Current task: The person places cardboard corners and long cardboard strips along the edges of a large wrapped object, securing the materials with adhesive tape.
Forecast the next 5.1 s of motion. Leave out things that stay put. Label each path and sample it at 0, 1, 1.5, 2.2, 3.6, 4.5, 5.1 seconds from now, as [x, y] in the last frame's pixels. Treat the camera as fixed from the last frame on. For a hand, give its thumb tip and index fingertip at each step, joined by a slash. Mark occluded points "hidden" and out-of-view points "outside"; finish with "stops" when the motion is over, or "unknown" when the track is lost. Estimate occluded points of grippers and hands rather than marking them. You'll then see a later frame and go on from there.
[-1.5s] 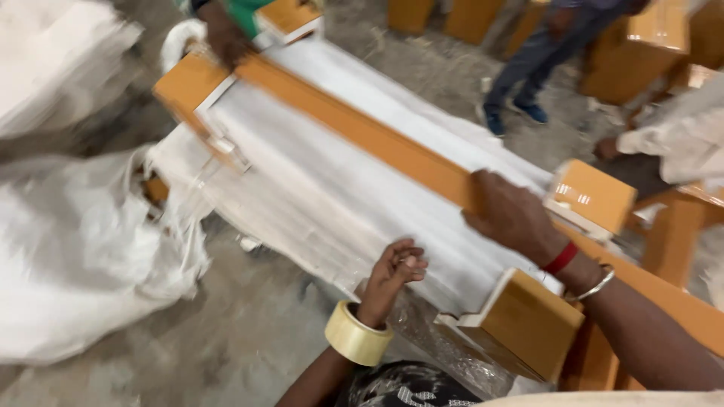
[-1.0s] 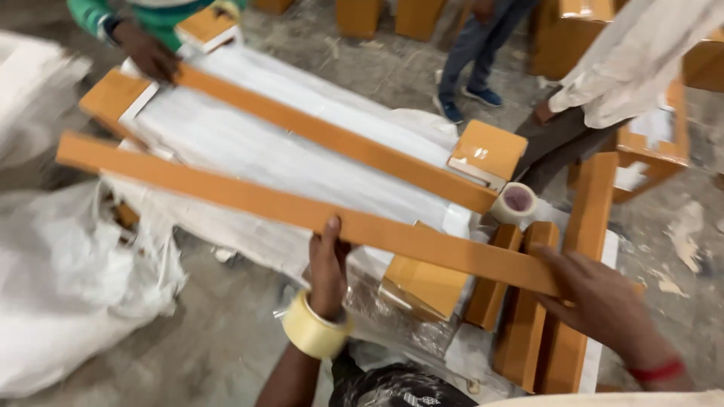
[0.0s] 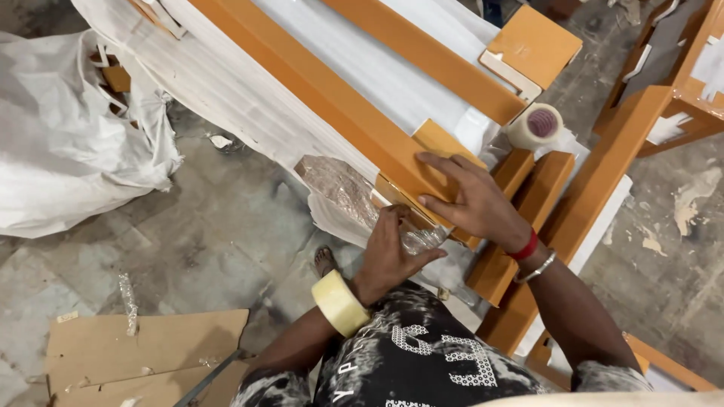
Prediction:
long orange cardboard strip: [396, 36] [396, 36] [396, 36] [396, 36] outside outside outside
long orange cardboard strip: [305, 90] [290, 74] [263, 50] [263, 56] [278, 69] stops
yellowish clear tape roll: [339, 303] [360, 285] [368, 285] [334, 272] [461, 69] [475, 54] [475, 60]
left hand: [441, 251]/[405, 207] [438, 220]/[408, 196] [443, 225]/[416, 204] [422, 196]/[412, 187] [568, 55]/[584, 45] [587, 83]/[585, 44] [586, 85]/[579, 50]
right hand: [419, 203]/[420, 153] [404, 199]/[399, 155] [410, 202]/[410, 163] [517, 293]/[546, 306] [573, 86]/[560, 77] [557, 79]/[553, 67] [550, 73]/[564, 56]

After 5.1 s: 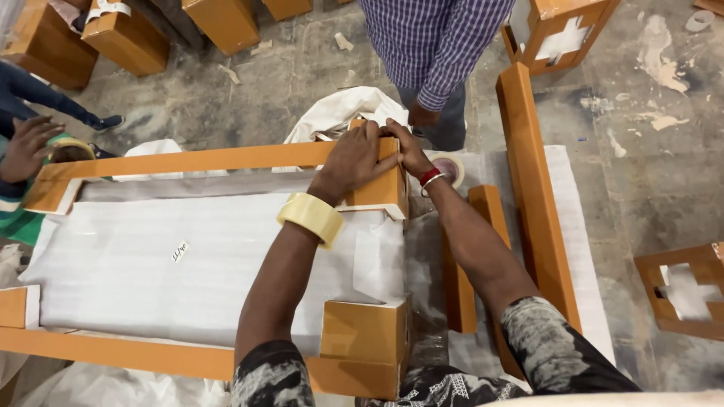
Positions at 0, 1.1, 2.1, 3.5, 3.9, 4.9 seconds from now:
long orange cardboard strip: [221, 158] [195, 192] [195, 192] [188, 178] stops
short orange cardboard strip: [490, 220] [517, 242] [409, 181] [450, 309] [400, 271] [392, 275]
yellowish clear tape roll: [310, 218] [317, 253] [130, 374] [264, 238] [272, 231] outside
left hand: [402, 160]/[376, 136] [414, 186]/[401, 164] [112, 251]/[108, 240] [313, 158]/[328, 138] [324, 157]/[332, 147] [392, 402]/[385, 357]
right hand: [386, 141]/[385, 119] [482, 285]/[499, 259] [359, 257]/[357, 237] [443, 305]/[444, 266] [396, 263]/[403, 231] [404, 256]/[404, 223]

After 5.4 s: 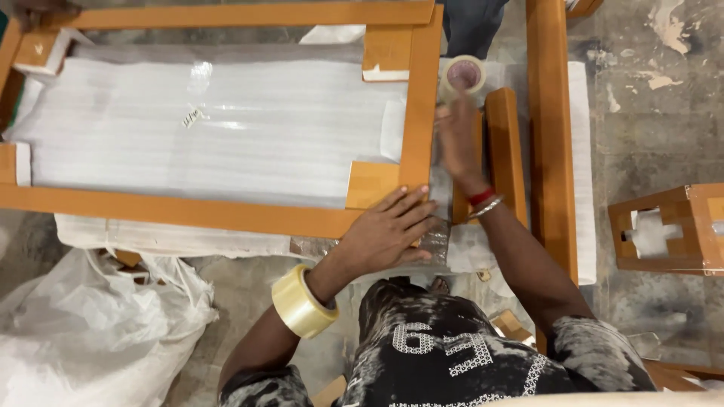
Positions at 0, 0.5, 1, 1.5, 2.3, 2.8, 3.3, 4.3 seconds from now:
yellowish clear tape roll: [302, 302] [302, 302] [272, 224] [418, 64] [447, 58] [496, 73] [460, 46] [470, 55]
left hand: [432, 260]/[434, 217] [434, 277]/[430, 234] [425, 243]/[432, 223] outside [428, 38]/[419, 31] outside [337, 10]/[329, 5] [430, 47]/[408, 38]
right hand: [427, 113]/[439, 86] [488, 63]/[478, 25] [466, 60]/[469, 43] [418, 90]/[448, 56] [444, 94]/[477, 65] [533, 58]/[519, 50] [492, 28]/[484, 24] [505, 25]/[496, 35]

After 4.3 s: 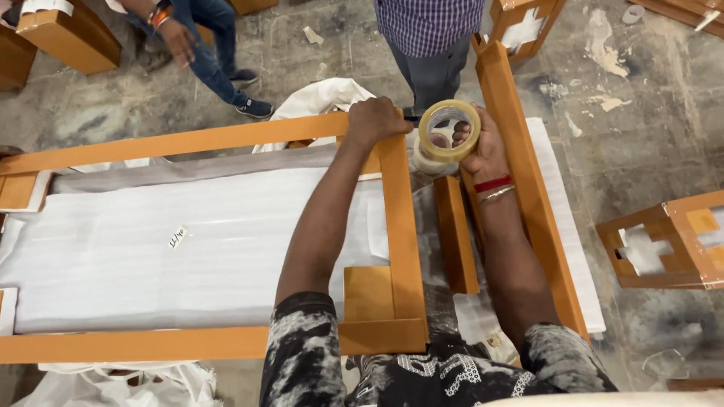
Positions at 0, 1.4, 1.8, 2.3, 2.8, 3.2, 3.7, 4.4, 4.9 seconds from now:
yellowish clear tape roll: [449, 130] [453, 186] [462, 380] [392, 385] [400, 383] [329, 379] [334, 378] [232, 400] [85, 375]
left hand: [410, 130]/[386, 122] [445, 379]/[444, 339] [450, 351]/[439, 309] [443, 361]/[434, 332] [381, 378]/[389, 376] [324, 390]/[323, 369] [328, 393]/[319, 364] outside/[212, 402] [78, 387]/[80, 386]
right hand: [476, 101]/[470, 111] [488, 165]/[472, 170] [503, 352]/[488, 349] [434, 370]/[423, 370] [433, 374]/[419, 376] [649, 372]/[614, 348] [516, 337]/[488, 324] [418, 334]/[443, 349] [424, 333]/[447, 348]

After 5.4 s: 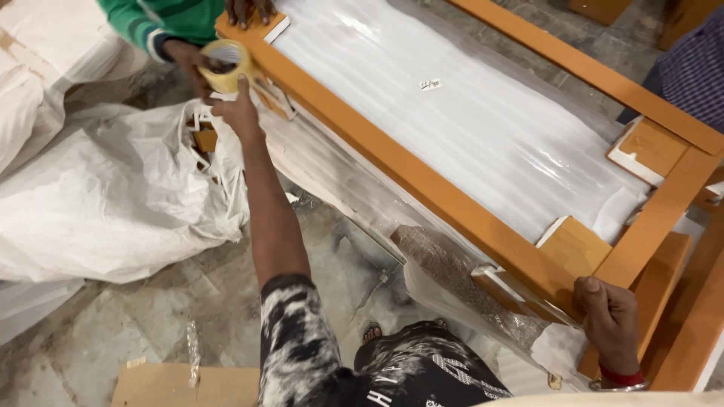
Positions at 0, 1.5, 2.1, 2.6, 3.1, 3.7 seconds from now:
yellowish clear tape roll: [225, 66] hidden hidden hidden hidden outside
left hand: [245, 81]/[227, 107] [634, 290]/[648, 246] [691, 197]/[668, 148] [719, 192]/[682, 160] [696, 227]/[686, 139] [704, 219]/[694, 140]
right hand: [592, 280]/[593, 309] [679, 345]/[627, 341] [666, 329]/[633, 340] outside outside outside

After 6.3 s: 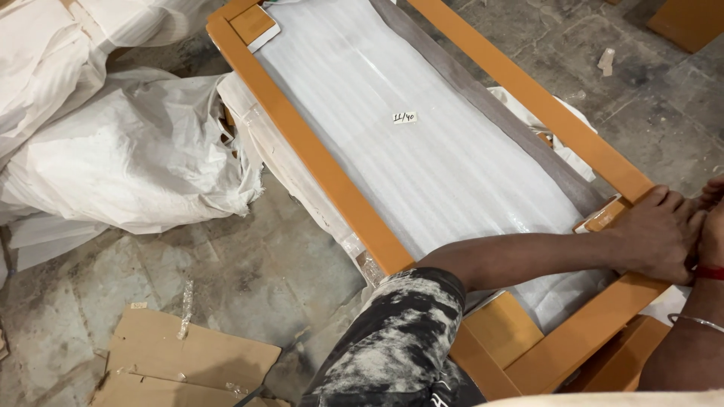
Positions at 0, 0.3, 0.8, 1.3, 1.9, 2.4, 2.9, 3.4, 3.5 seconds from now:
yellowish clear tape roll: outside outside outside [651, 91] outside outside outside outside outside
left hand: [700, 277]/[692, 216] [694, 273]/[687, 216] [681, 266]/[677, 226] [681, 280]/[684, 220] [669, 272]/[670, 217] [670, 265]/[653, 219] [646, 257]/[648, 204] [643, 246]/[663, 224] [654, 247]/[664, 223]
right hand: outside/[708, 190] outside/[708, 189] [689, 155]/[679, 164] [572, 94]/[616, 97] outside outside outside/[716, 293] [649, 338]/[645, 328] [602, 370]/[595, 360]

